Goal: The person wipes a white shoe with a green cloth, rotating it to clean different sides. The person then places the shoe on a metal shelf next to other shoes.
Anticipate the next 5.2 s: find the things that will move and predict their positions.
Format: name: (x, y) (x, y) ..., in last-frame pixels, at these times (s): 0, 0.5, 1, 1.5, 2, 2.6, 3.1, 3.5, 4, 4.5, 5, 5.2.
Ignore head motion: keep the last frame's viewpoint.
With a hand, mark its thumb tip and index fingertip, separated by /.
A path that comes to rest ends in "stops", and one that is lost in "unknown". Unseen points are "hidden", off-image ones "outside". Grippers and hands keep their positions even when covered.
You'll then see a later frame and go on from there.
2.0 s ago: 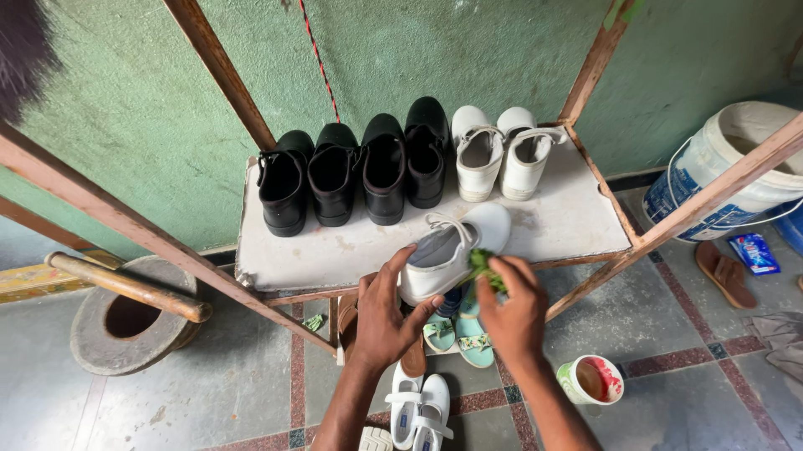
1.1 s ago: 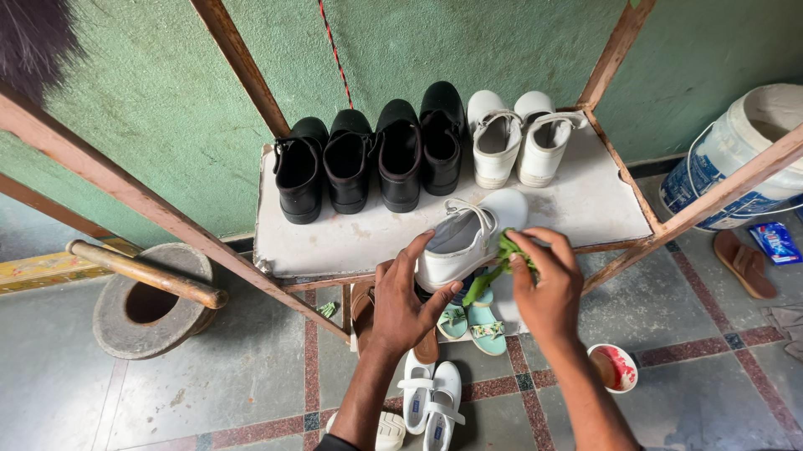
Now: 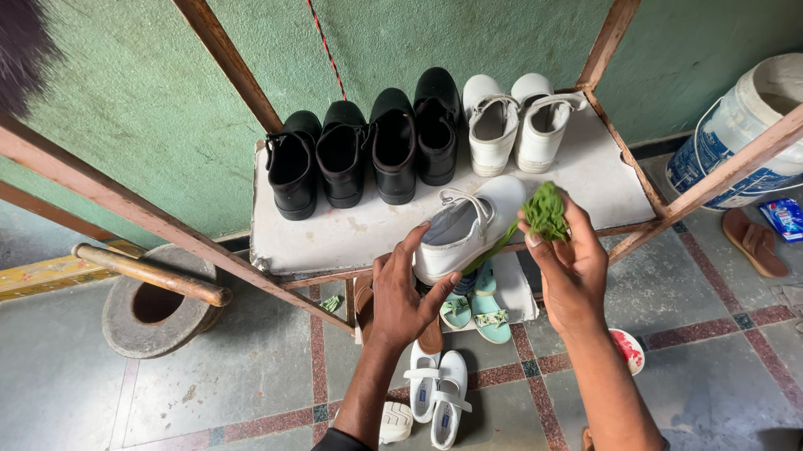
green cloth: (545, 212) (513, 217) (522, 229) (513, 214) (528, 220) (541, 220) (521, 227) (523, 223) (498, 239) (508, 240) (527, 222) (527, 218)
right hand: (529, 238)/(543, 196) (493, 287)/(514, 212) (521, 246)/(520, 217) (514, 263)/(516, 208) (546, 250)/(526, 211) (538, 243)/(548, 205) (524, 242)/(532, 218) (533, 239)/(529, 210) (510, 256)/(509, 224) (509, 253)/(514, 225) (521, 237)/(561, 192) (524, 240)/(554, 192)

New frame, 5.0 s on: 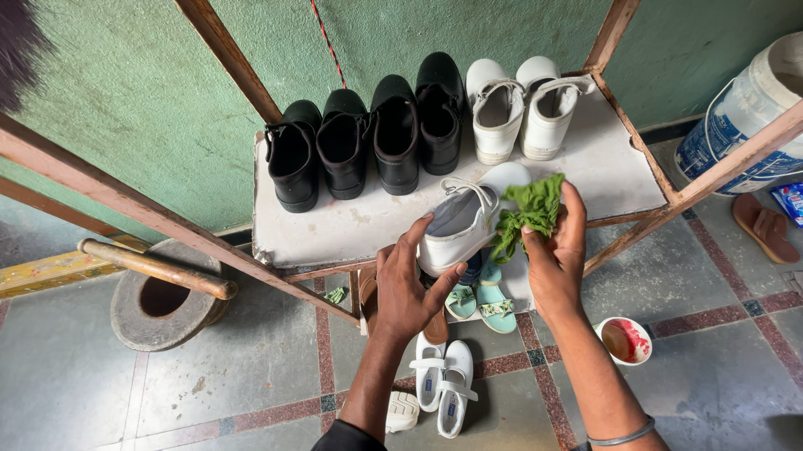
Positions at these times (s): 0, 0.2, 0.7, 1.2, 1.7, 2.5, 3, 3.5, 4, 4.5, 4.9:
white strap shoe: (472, 219) (472, 219) (472, 219) (472, 220) (472, 220) (470, 228) (477, 241) stops
green cloth: (529, 210) (529, 207) (520, 220) (539, 212) (514, 224) (499, 237) (527, 222) (498, 246) (527, 240) (538, 226) (538, 229)
left hand: (466, 269)/(430, 216) (465, 270)/(429, 216) (465, 270)/(429, 216) (465, 271)/(429, 218) (465, 271)/(429, 217) (459, 276)/(420, 225) (464, 286)/(429, 227) stops
right hand: (524, 227)/(564, 180) (527, 230)/(558, 179) (512, 238)/(517, 208) (545, 217)/(547, 199) (513, 234)/(521, 208) (498, 247)/(503, 223) (521, 230)/(529, 210) (500, 254)/(497, 230) (524, 242)/(521, 218) (538, 240)/(542, 209) (539, 239)/(549, 223)

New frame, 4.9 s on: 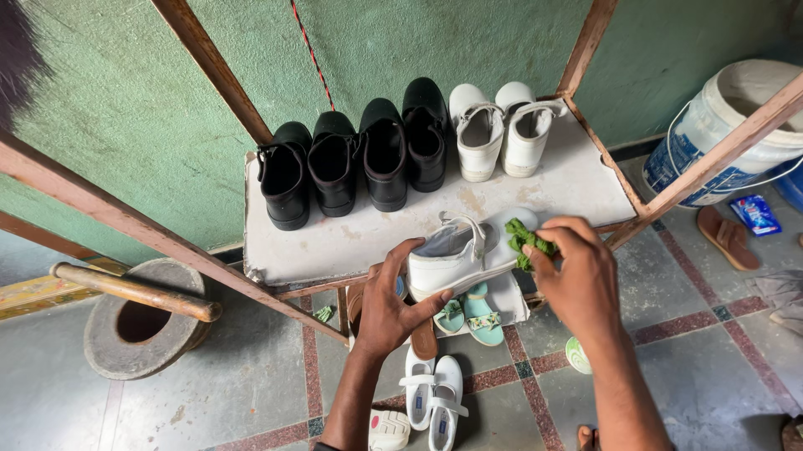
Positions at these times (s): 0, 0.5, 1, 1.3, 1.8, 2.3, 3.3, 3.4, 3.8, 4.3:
green cloth: (524, 241) (511, 259) (490, 278) (503, 247) (516, 258) (487, 263) (475, 259) (449, 272) (472, 279) (460, 269)
right hand: (526, 250)/(534, 235) (514, 264)/(513, 244) (504, 262)/(502, 244) (504, 257)/(504, 241) (513, 252)/(513, 241) (489, 274)/(491, 254) (472, 271)/(475, 249) (459, 284)/(461, 256) (482, 268)/(482, 246) (461, 277)/(464, 261)

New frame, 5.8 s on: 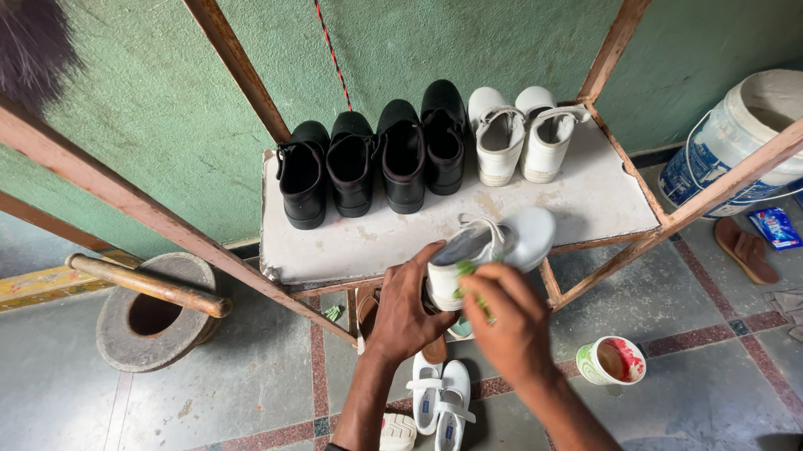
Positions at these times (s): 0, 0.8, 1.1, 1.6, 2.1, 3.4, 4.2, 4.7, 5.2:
white strap shoe: (487, 254) (475, 247) (475, 245) (481, 239) (478, 248) (472, 249) (463, 249) (451, 249) (453, 249)
green cloth: (469, 278) (491, 271) (455, 301) (451, 298) (498, 272) (536, 260) (496, 279) (517, 266) (476, 298)
left hand: (453, 319)/(439, 245) (460, 306)/(420, 239) (461, 305)/(422, 236) (456, 302)/(421, 232) (459, 304)/(424, 242) (450, 295)/(426, 241) (447, 292)/(421, 241) (427, 285)/(425, 241) (448, 285)/(442, 241)
right hand: (463, 291)/(462, 279) (485, 272)/(485, 257) (456, 296)/(457, 284) (465, 290)/(464, 279) (504, 265)/(503, 250) (535, 248)/(536, 234) (506, 264)/(510, 243) (522, 254)/(522, 231) (492, 277)/(489, 260)

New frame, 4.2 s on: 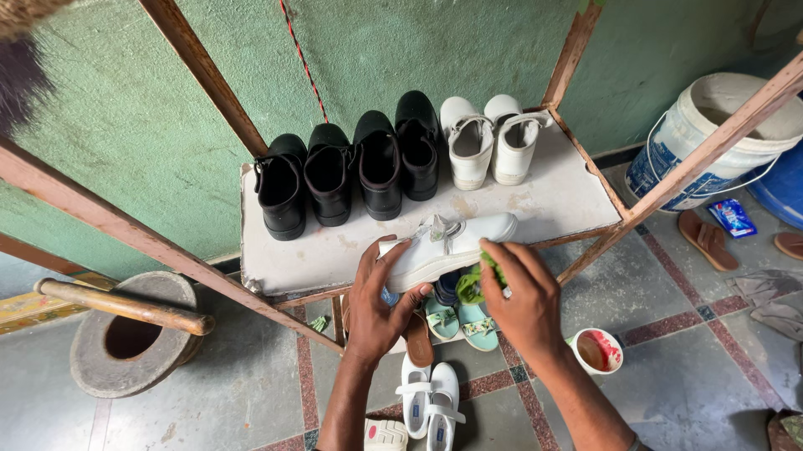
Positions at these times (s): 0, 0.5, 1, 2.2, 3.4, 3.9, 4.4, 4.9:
green cloth: (478, 276) (497, 262) (460, 295) (501, 257) (516, 235) (489, 258) (507, 231) (507, 232)
left hand: (432, 291)/(405, 244) (413, 285)/(408, 243) (433, 284)/(425, 243) (435, 285)/(423, 246) stops
right hand: (487, 261)/(489, 241) (501, 250)/(500, 229) (474, 274)/(471, 258) (486, 273)/(505, 227) (510, 241)/(512, 220) (487, 263)/(487, 247) (516, 238)/(505, 217) (519, 242)/(508, 215)

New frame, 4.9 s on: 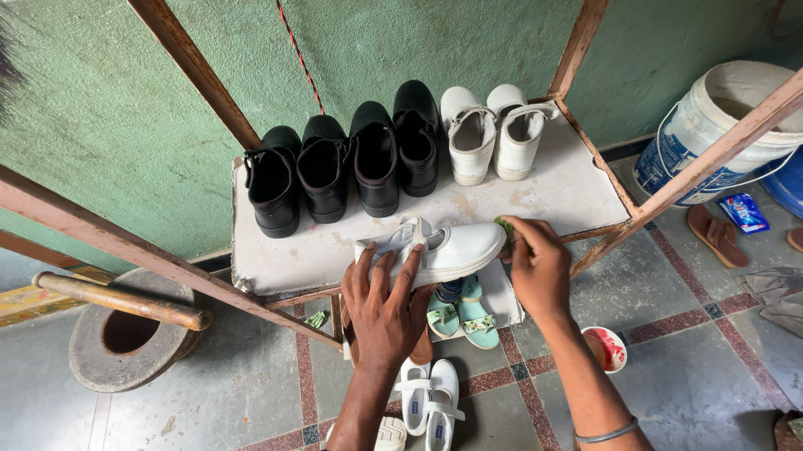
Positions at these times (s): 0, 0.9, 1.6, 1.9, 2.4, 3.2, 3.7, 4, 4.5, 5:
green cloth: (506, 231) (521, 244) (525, 225) (515, 223) (489, 231) (470, 245) (472, 247) (501, 235) (499, 229) (450, 271)
left hand: (435, 287)/(416, 247) (430, 284)/(410, 247) (429, 287)/(414, 249) (430, 288)/(415, 249) (428, 288)/(413, 248) (436, 291)/(420, 255) (443, 293)/(412, 254) (443, 296)/(413, 257) (443, 293)/(415, 256) (433, 289)/(363, 245)
right hand: (517, 240)/(507, 212) (516, 241)/(513, 217) (521, 237)/(527, 219) (509, 239)/(521, 225) (487, 247)/(491, 235) (468, 266)/(470, 244) (472, 266)/(472, 246) (496, 244)/(496, 227) (496, 240)/(497, 222) (444, 282)/(458, 250)

